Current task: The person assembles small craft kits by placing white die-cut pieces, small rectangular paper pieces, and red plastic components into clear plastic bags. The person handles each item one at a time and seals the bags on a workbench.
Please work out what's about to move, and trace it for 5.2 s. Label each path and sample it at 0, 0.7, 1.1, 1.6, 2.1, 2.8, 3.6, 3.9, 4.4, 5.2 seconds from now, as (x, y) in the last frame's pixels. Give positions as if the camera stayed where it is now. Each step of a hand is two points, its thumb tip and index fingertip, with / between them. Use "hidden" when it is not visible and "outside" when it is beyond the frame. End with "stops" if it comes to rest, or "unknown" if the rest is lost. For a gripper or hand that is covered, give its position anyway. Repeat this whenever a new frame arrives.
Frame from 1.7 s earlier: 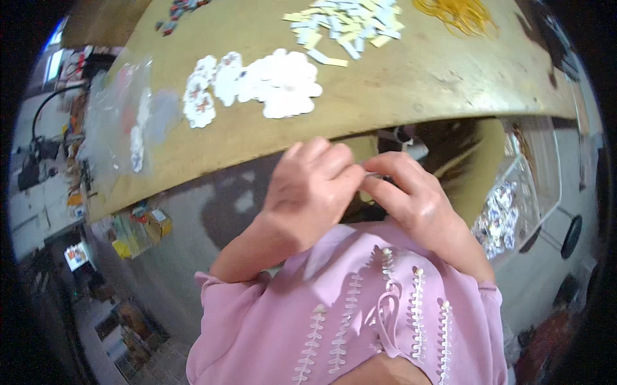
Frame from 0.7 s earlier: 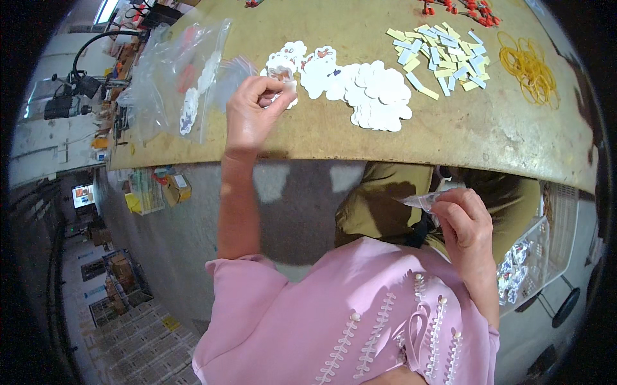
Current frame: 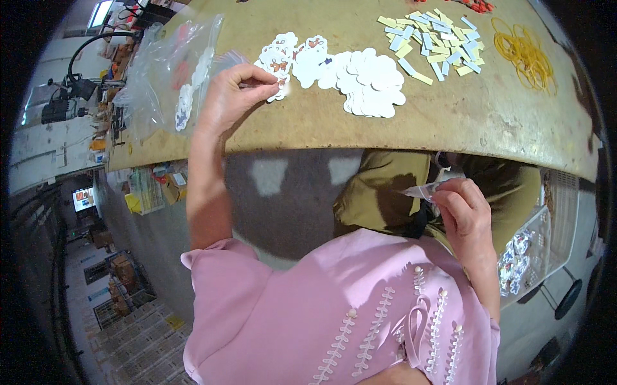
small clear zip bag: (426, 191) (429, 188) (420, 179) (424, 187) (431, 189) (445, 172) (451, 172) (450, 177) (435, 155) (472, 172)
printed die-cut piece: (277, 87) (272, 76) (364, 141) (439, 196) hidden hidden hidden hidden hidden hidden
small rectangular paper strip: (407, 67) (407, 67) (407, 67) (407, 67) (408, 70) (438, 76) hidden hidden hidden hidden
red plastic component: hidden hidden hidden hidden hidden hidden hidden outside (433, 107) (478, 172)
left hand: (276, 86)/(275, 83) (266, 83)/(266, 78) (324, 142)/(324, 132) (406, 199)/(414, 197) (397, 73)/(397, 65) (424, 80)/(432, 68) (349, 25)/(355, 15) outside (430, 102)/(440, 76) (428, 11)/(424, 5)
right hand: (439, 204)/(438, 197) (441, 204)/(440, 196) (434, 210)/(437, 193) (426, 217)/(432, 202) (435, 213)/(441, 201) (448, 198)/(454, 185) (459, 199)/(462, 184) (455, 203)/(458, 190) (451, 182)/(449, 165) (476, 196)/(480, 186)

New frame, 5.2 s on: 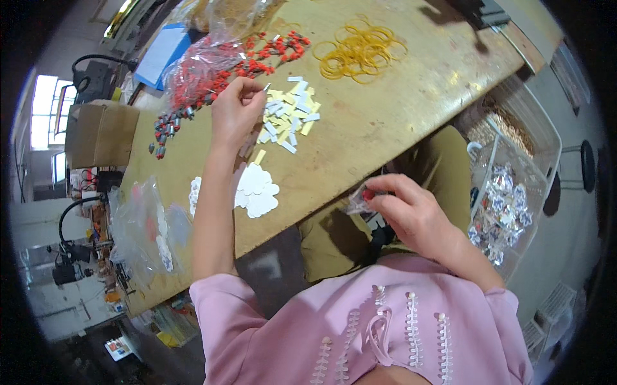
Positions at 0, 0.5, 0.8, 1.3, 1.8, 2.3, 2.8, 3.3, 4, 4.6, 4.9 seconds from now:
small clear zip bag: (361, 199) (374, 198) (369, 195) (371, 194) (362, 212) (361, 221) (354, 218) (358, 224) (363, 220) hidden hidden
red plastic component: (367, 194) (372, 194) (375, 194) (378, 190) (364, 210) hidden hidden hidden hidden hidden hidden
small rectangular paper strip: (265, 89) (377, 190) hidden hidden hidden hidden hidden hidden hidden hidden hidden
yellow rubber band: hidden hidden (362, 77) (341, 133) (368, 208) hidden hidden hidden hidden hidden hidden
left hand: (264, 95)/(260, 91) (362, 177)/(366, 169) (358, 86)/(352, 78) (345, 150)/(340, 145) (341, 228)/(350, 221) (343, 244)/(351, 225) (354, 231)/(350, 213) (348, 217)/(349, 214) (364, 213)/(359, 211) (214, 219)/(211, 213) (186, 224)/(183, 228)
right hand: (381, 212)/(375, 204) (380, 211)/(381, 200) (385, 210)/(385, 201) (390, 204)/(382, 198) (375, 228)/(371, 218) (370, 232)/(367, 223) (371, 223)/(368, 221) (373, 219)/(370, 209) (377, 209)/(373, 204) (510, 165)/(507, 161) (484, 167)/(481, 162)

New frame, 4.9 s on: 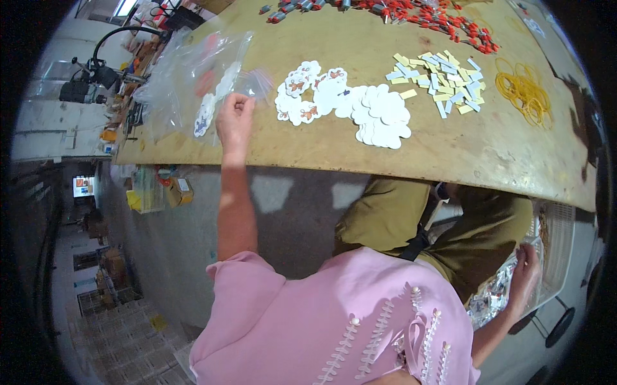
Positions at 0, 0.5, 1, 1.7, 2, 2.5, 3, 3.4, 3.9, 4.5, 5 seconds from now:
small clear zip bag: (249, 90) (250, 88) (433, 201) (463, 202) (461, 198) (458, 200) (452, 208) (434, 220) (445, 207) (444, 209) (434, 211)
white die-cut piece: hidden hidden (391, 106) (391, 106) (391, 106) (391, 106) (391, 106) (391, 106) (388, 102) (446, 206) (438, 207)
left hand: (253, 99)/(245, 101) (252, 97)/(245, 103) (407, 191)/(405, 189) (445, 219)/(447, 203) (442, 216)/(447, 206) (434, 199)/(432, 199) (425, 224)/(429, 218) (393, 137)/(392, 117) (373, 102)/(371, 97) (417, 204)/(425, 200) (413, 205)/(426, 202)
right hand: (523, 251)/(523, 246) (459, 217)/(458, 209) (431, 212)/(430, 209) (455, 203)/(451, 212) (452, 208)/(449, 216) (441, 212)/(442, 225) (460, 220)/(469, 210) (445, 241)/(442, 227) (449, 229)/(447, 215) (437, 229)/(436, 215) (442, 231)/(435, 215)

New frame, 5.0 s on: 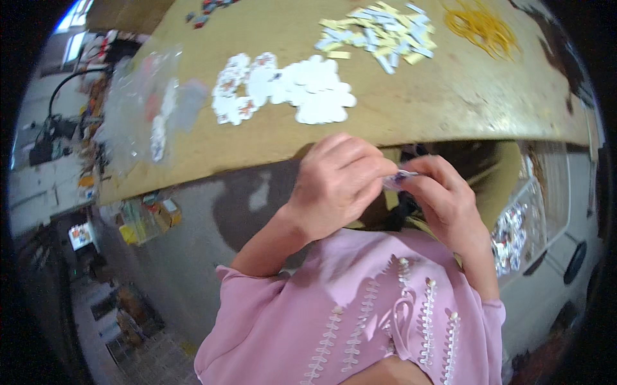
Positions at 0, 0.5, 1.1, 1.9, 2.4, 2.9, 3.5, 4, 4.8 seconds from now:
small clear zip bag: (399, 180) (401, 184) (402, 177) (382, 168) (393, 169) (400, 175) (407, 169) (419, 162) (421, 171)
white die-cut piece: (402, 175) (397, 185) (397, 178) (380, 167) (393, 169) (400, 176) (409, 170) hidden hidden
printed die-cut piece: (244, 108) (243, 107) (242, 107) (352, 167) hidden hidden hidden hidden hidden
small rectangular paper strip: hidden hidden hidden hidden hidden hidden (319, 40) (426, 161) hidden
left hand: (377, 177)/(389, 171) (286, 123)/(282, 110) (246, 113)/(242, 106) (328, 169)/(327, 161) (353, 183)/(373, 170) (322, 61)/(319, 53) (319, 46)/(319, 39) (391, 157)/(409, 146) outside
right hand: (418, 197)/(405, 182) (421, 196)/(415, 186) (414, 197)/(406, 187) (400, 197)/(399, 184) (403, 203)/(406, 185) (409, 204)/(412, 191) (418, 195)/(419, 183) (414, 180)/(421, 166) (429, 196)/(428, 184)

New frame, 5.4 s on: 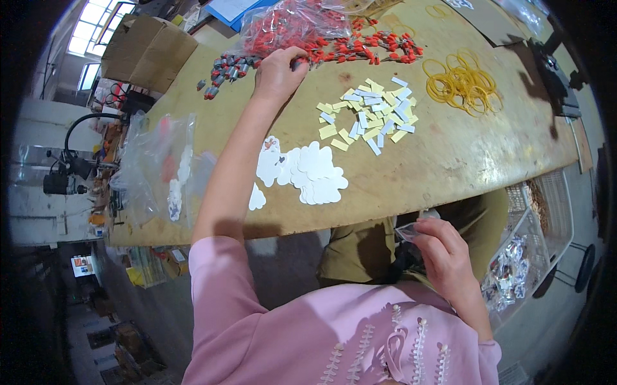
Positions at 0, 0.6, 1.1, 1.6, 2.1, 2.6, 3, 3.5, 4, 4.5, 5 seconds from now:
small clear zip bag: (414, 228) (412, 229) (412, 242) (411, 243) (426, 242) (432, 233) (420, 237) (416, 248) (413, 244) stops
red plastic component: (300, 62) (378, 202) (408, 242) hidden hidden hidden hidden hidden hidden hidden hidden
yellow rubber band: hidden hidden hidden (449, 95) (443, 89) (476, 229) (436, 245) (426, 249) (415, 253) (415, 253) hidden
left hand: (305, 63)/(302, 53) (392, 212)/(394, 199) (412, 251)/(423, 223) (413, 164)/(414, 157) (429, 86)/(420, 81) (441, 215)/(446, 201) (401, 248)/(417, 239) (396, 264)/(411, 241) (397, 241)/(399, 238) (395, 237)/(400, 238) (419, 237)/(415, 236)
right hand: (421, 247)/(419, 239) (418, 251)/(422, 237) (411, 262)/(415, 251) (416, 263)/(418, 253) (432, 261)/(432, 252) (432, 248)/(435, 241) (423, 256)/(425, 250) (420, 262)/(420, 256) (428, 250)/(430, 242) (434, 244)/(431, 236) (430, 238)/(426, 237)

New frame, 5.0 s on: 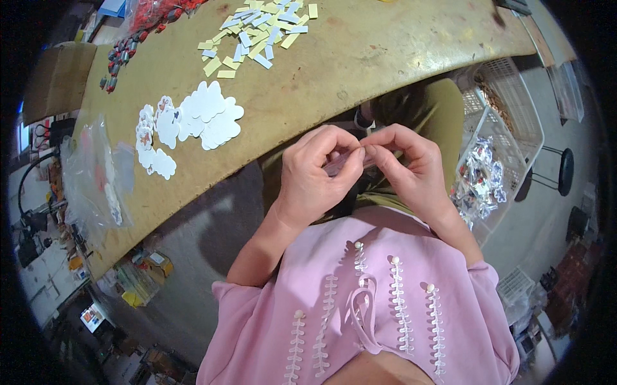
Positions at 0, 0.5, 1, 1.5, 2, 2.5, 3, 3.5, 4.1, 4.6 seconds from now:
small clear zip bag: (349, 161) (476, 128) hidden hidden hidden hidden hidden hidden hidden hidden
small clear zip bag: (123, 167) (123, 167) (123, 167) (127, 159) (131, 162) (272, 182) (317, 168) (324, 152) (311, 190) (320, 175)
left hand: (355, 151)/(348, 150) (335, 160)/(327, 161) (141, 164)/(130, 160) (131, 167)/(131, 167) (130, 166)/(130, 172) (274, 185)/(267, 187) (322, 181)/(308, 172) (312, 163)/(306, 165) (312, 209)/(310, 200) (222, 112)/(210, 100)
right hand: (368, 148)/(364, 148) (494, 130)/(488, 127) (476, 129)/(475, 123) (416, 120)/(413, 113) (396, 128)/(387, 125) (304, 204)/(310, 172) (331, 179)/(343, 188) (331, 170)/(344, 182) (349, 197)/(330, 185) (349, 190)/(336, 183)

